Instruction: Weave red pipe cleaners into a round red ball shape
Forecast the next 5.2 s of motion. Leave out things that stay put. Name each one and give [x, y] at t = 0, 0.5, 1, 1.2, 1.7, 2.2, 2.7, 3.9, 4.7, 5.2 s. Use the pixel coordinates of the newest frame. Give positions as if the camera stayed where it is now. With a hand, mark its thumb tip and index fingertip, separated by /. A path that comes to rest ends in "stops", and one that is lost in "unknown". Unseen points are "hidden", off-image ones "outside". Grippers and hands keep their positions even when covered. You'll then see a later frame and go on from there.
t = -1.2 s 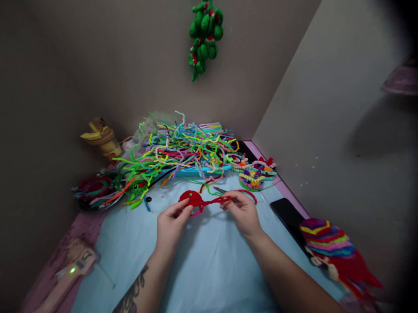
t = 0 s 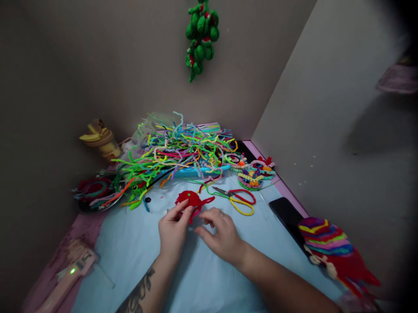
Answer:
left hand: [192, 207]/[188, 200] [193, 207]/[191, 202] [194, 210]/[191, 203] [194, 209]/[192, 204] [197, 212]/[195, 207] [199, 216]/[199, 211] [200, 216]/[201, 211] [197, 212]/[196, 208] [196, 209]/[182, 194] [197, 208]/[186, 195]
right hand: [198, 227]/[198, 219] outside [203, 210]/[202, 209] [205, 208]/[205, 207] [205, 208]/[203, 207] [202, 209]/[207, 205] [207, 210]/[211, 213] [213, 201]/[215, 196] [201, 213]/[204, 217] [208, 202]/[209, 203]

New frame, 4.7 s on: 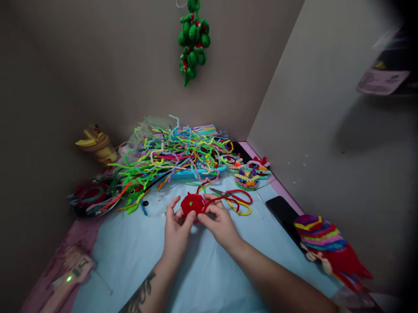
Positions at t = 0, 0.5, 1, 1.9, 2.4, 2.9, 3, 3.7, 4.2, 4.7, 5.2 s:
red woven pipe cleaner ball: [194, 206] [194, 206] [200, 203] [181, 199] [182, 197] [197, 207] [200, 208] [199, 204] [199, 206] [195, 204] [193, 201]
left hand: [194, 210]/[180, 197] [194, 209]/[183, 198] [189, 209]/[179, 196] [182, 206]/[175, 205] [182, 205]/[173, 205] [196, 212]/[189, 212] [198, 214]/[191, 215] [198, 212]/[192, 213] [198, 214]/[192, 214] [196, 212]/[190, 214] [191, 209]/[185, 210]
right hand: [198, 214]/[201, 219] [206, 204]/[206, 205] [211, 198]/[208, 204] [204, 210]/[207, 216] [211, 215]/[210, 217] [219, 204]/[212, 203] [216, 207]/[210, 205] [212, 205]/[215, 204] [207, 210]/[208, 210] [200, 219]/[197, 223] [192, 263]/[193, 266]

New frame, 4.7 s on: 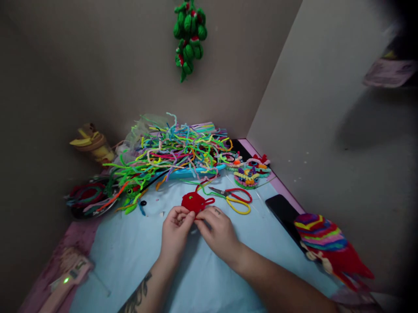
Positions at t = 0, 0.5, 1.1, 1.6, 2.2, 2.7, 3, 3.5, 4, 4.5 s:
left hand: [194, 212]/[188, 214] [189, 209]/[183, 210] [196, 220]/[194, 219] [196, 219]/[195, 220] [189, 210]/[182, 209] [196, 214]/[189, 209] [196, 213]/[188, 207] [196, 214]/[187, 210] [195, 213]/[188, 206] [199, 219]/[197, 208]
right hand: [198, 219]/[195, 223] [189, 266]/[191, 268] [202, 212]/[206, 208] [201, 212]/[205, 213] [201, 217]/[204, 206] [214, 197]/[213, 199] [204, 208]/[204, 210] [206, 207]/[207, 207] [207, 201]/[209, 212] [204, 205]/[204, 214]

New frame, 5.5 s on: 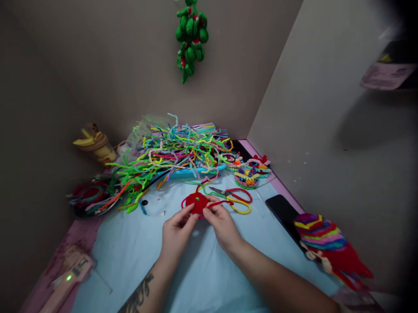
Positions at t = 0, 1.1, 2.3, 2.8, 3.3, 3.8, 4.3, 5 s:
left hand: [197, 215]/[195, 205] [192, 210]/[189, 202] [199, 216]/[192, 200] [194, 220]/[194, 204] [192, 213]/[188, 199] [192, 211]/[191, 203] [194, 216]/[192, 208] [197, 215]/[195, 207]
right hand: [203, 208]/[202, 210] [213, 204]/[211, 206] [207, 208]/[205, 208] [199, 219]/[197, 215] [196, 241]/[194, 242] [206, 212]/[201, 212] [201, 209]/[204, 211] [201, 207]/[204, 216]

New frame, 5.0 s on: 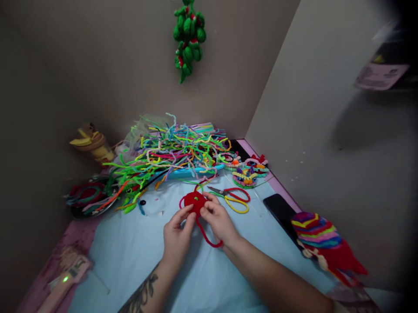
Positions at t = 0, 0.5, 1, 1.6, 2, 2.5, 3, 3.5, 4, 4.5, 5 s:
red woven pipe cleaner ball: [194, 203] [187, 201] [192, 204] [194, 203] [195, 203] [194, 203] [197, 206] [203, 199] [192, 205] [191, 206] [189, 209]
left hand: [195, 214]/[193, 206] [184, 208]/[181, 201] [190, 210]/[189, 204] [193, 213]/[192, 207] [192, 212]/[191, 206] [193, 215]/[192, 209] [193, 214]/[192, 209] [190, 211]/[182, 200] [197, 215]/[191, 203] [194, 216]/[192, 207] [190, 216]/[188, 212]
right hand: [199, 206]/[203, 215] [193, 227]/[182, 222] [214, 195]/[212, 193] [199, 208]/[197, 212] [209, 201]/[210, 204] [207, 202]/[210, 209] [209, 202]/[212, 202] [212, 198]/[217, 198] [200, 208]/[206, 209] [200, 210]/[204, 210] [197, 214]/[201, 215]

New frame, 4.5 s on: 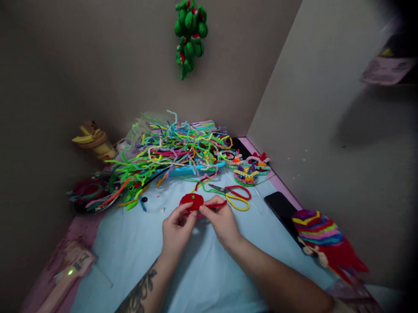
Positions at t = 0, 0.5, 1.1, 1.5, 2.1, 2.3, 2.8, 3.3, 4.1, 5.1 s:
red woven pipe cleaner ball: [192, 203] [190, 207] [194, 205] [194, 205] [188, 202] [184, 200] [187, 203] [193, 206] [194, 204] [192, 202]
left hand: [195, 213]/[193, 204] [190, 213]/[189, 209] [191, 209]/[193, 203] [195, 210]/[195, 205] [189, 208]/[188, 203] [185, 206]/[184, 201] [189, 207]/[188, 203] [191, 206]/[189, 202] [191, 207]/[190, 203] [193, 209]/[192, 204]
right hand: [201, 207]/[205, 208] [198, 211]/[202, 212] [202, 206]/[208, 207] [202, 206]/[208, 206] [207, 200]/[207, 198] [213, 199]/[216, 192] [211, 201]/[207, 205] [207, 203]/[209, 204] [204, 205]/[204, 206] [198, 212]/[196, 214]

